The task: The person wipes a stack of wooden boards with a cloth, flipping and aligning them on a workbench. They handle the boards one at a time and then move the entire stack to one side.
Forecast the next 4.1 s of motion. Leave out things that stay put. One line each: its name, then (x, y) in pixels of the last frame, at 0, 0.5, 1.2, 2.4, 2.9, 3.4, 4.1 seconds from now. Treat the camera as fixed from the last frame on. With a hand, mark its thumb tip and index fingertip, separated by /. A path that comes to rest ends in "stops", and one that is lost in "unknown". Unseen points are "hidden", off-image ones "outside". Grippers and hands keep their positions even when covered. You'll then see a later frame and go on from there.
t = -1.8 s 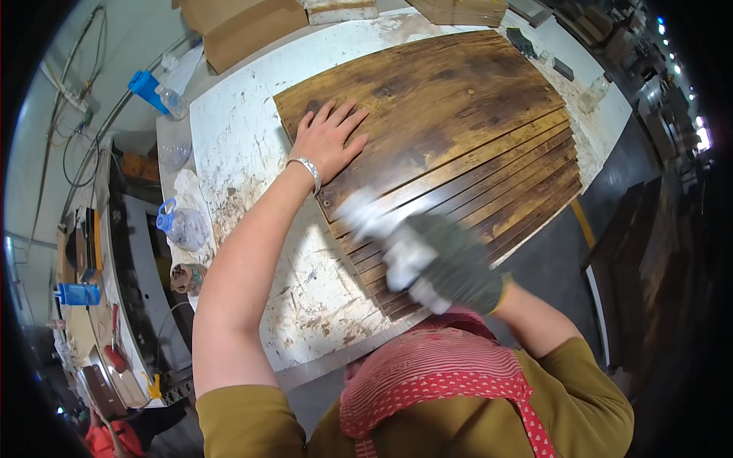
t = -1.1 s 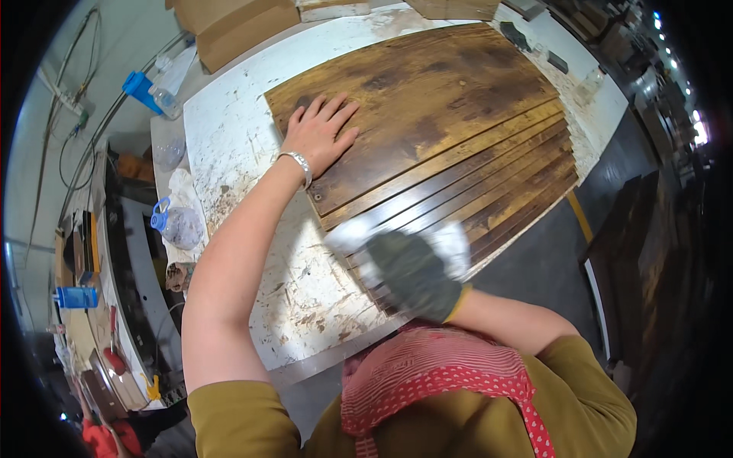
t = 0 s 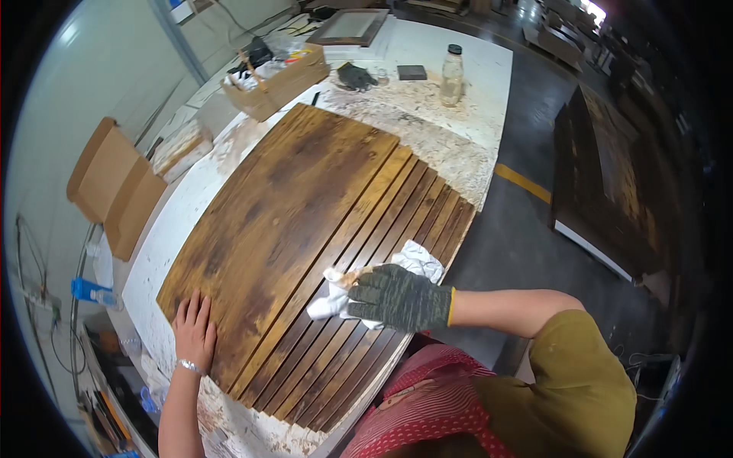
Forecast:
white wiping cloth: (357, 286) (407, 184) (357, 333) (324, 404) (416, 270) (473, 192) (449, 196)
left hand: (213, 327)/(206, 301) (212, 317)/(202, 296) (214, 311)/(204, 289) (224, 299)/(211, 277) (220, 300)/(209, 278) (212, 310)/(203, 288) (206, 314)/(196, 292)
right hand: (382, 289)/(369, 277) (431, 190)/(421, 183) (377, 339)/(369, 321) (311, 436)/(297, 427) (428, 292)/(419, 277) (471, 205)/(467, 193) (466, 221)/(452, 206)

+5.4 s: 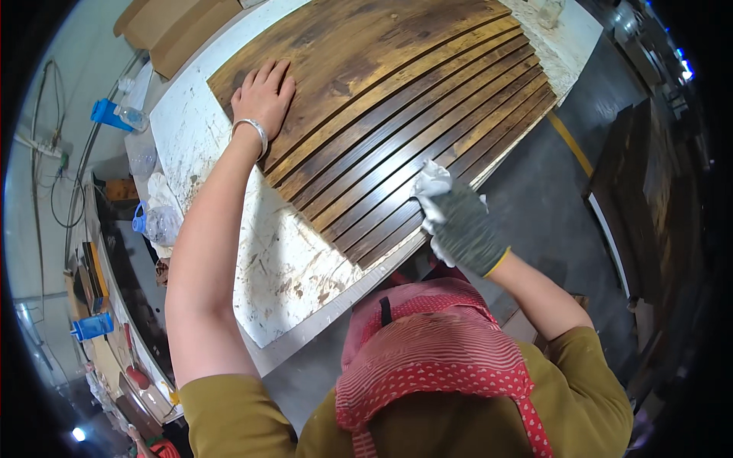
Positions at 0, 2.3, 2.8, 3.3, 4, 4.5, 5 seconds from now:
white wiping cloth: (434, 195) (449, 185) (376, 236) (419, 208) (555, 104) (574, 104) (567, 105)
left hand: (290, 81)/(283, 62) (289, 78)/(282, 60) (289, 80)/(281, 62) (282, 85)/(275, 67) (271, 92)/(266, 72) (262, 99)/(259, 80) (256, 105)/(254, 87)
right hand: (410, 230)/(407, 214) (443, 213)/(435, 189) (381, 271)/(364, 254) (419, 247)/(405, 232) (543, 123)/(542, 98) (559, 116)/(561, 94) (580, 111)/(566, 97)

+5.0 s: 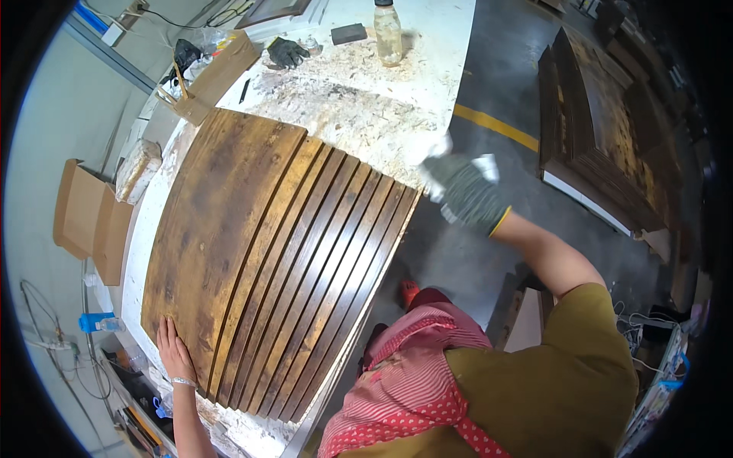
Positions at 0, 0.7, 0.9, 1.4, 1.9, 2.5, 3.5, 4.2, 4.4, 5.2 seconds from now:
white wiping cloth: (449, 160) (463, 155) (407, 157) (380, 108) (418, 88) (401, 103) stops
stack of brown wooden boards: (266, 258) (266, 258) (266, 258) (266, 258) (266, 258) (276, 251) (289, 259) (283, 255) (292, 242) (244, 275)
left hand: (176, 340)/(168, 320) (182, 341)/(170, 325) (185, 340)/(170, 325) (182, 339)/(169, 323) (241, 318)/(222, 297) (158, 250)/(170, 262) (189, 282)/(212, 291) unknown
right hand: (461, 172)/(436, 165) (436, 167)/(421, 146) (404, 180)/(381, 167) (402, 119)/(385, 96) (311, 105)/(314, 90) (297, 134)/(295, 130) (421, 183)/(418, 158) (376, 291)/(380, 286) (379, 282)/(377, 277) (233, 208)/(239, 199)

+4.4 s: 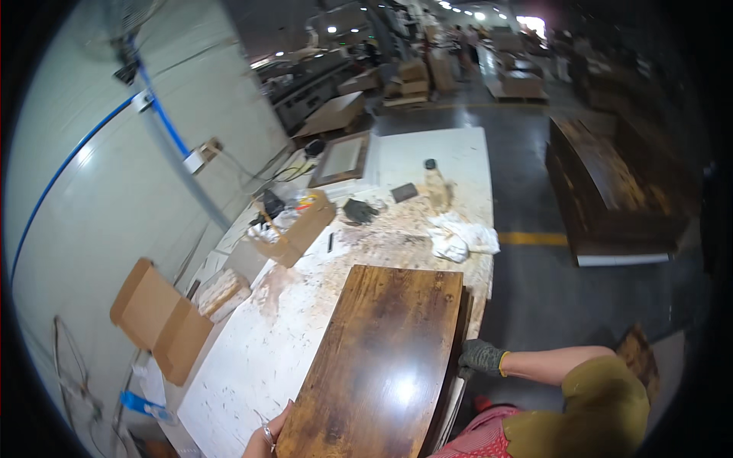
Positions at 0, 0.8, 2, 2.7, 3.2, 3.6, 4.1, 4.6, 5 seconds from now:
stack of brown wooden boards: (378, 364) (330, 395) (343, 400) (341, 402) (359, 398) (352, 393) (352, 387) (354, 388) (358, 385)
right hand: (464, 372)/(462, 369) (328, 335)/(331, 329) (359, 340)/(354, 342) (396, 359)/(378, 350) (408, 339)/(397, 338) (463, 362)/(435, 343) (459, 356)/(435, 338) (468, 368)/(442, 339) (469, 363)/(446, 336)

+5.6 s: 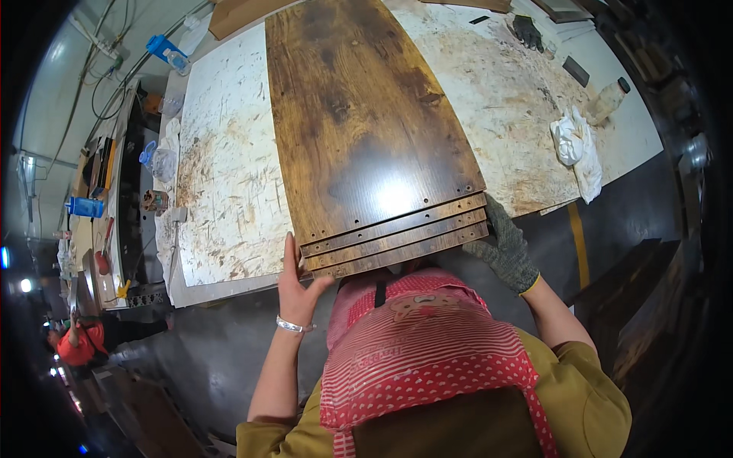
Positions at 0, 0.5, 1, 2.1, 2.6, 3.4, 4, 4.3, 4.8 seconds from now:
stack of brown wooden boards: (372, 132) (368, 133) (369, 133) (367, 133) (363, 130) (364, 120) (362, 118) (363, 114) (363, 110)
left hand: (330, 271)/(295, 236) (332, 276)/(301, 243) (326, 271)/(302, 248) (327, 271)/(305, 251) (333, 264)/(310, 248) (337, 262)/(315, 242) (335, 268)/(313, 243) (329, 255)/(313, 239) (324, 253)/(308, 236)
right hand: (469, 237)/(483, 196) (469, 232)/(481, 198) (465, 233)/(474, 206) (459, 240)/(470, 211) (462, 237)/(470, 215) (457, 236)/(468, 214) stops

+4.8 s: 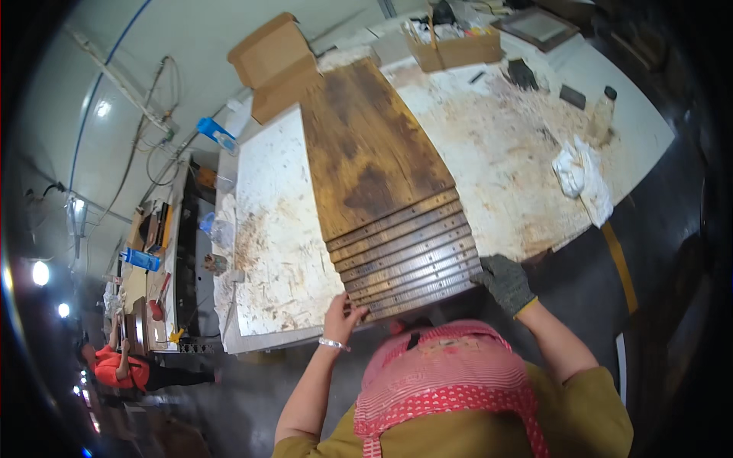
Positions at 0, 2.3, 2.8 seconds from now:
stack of brown wooden boards: (384, 185) (392, 188) (326, 189)
left hand: (362, 308)/(349, 294) (369, 296)/(350, 280) (292, 312)/(289, 303)
right hand: (474, 280)/(481, 265) (482, 264)/(489, 240) (344, 279)/(338, 258)

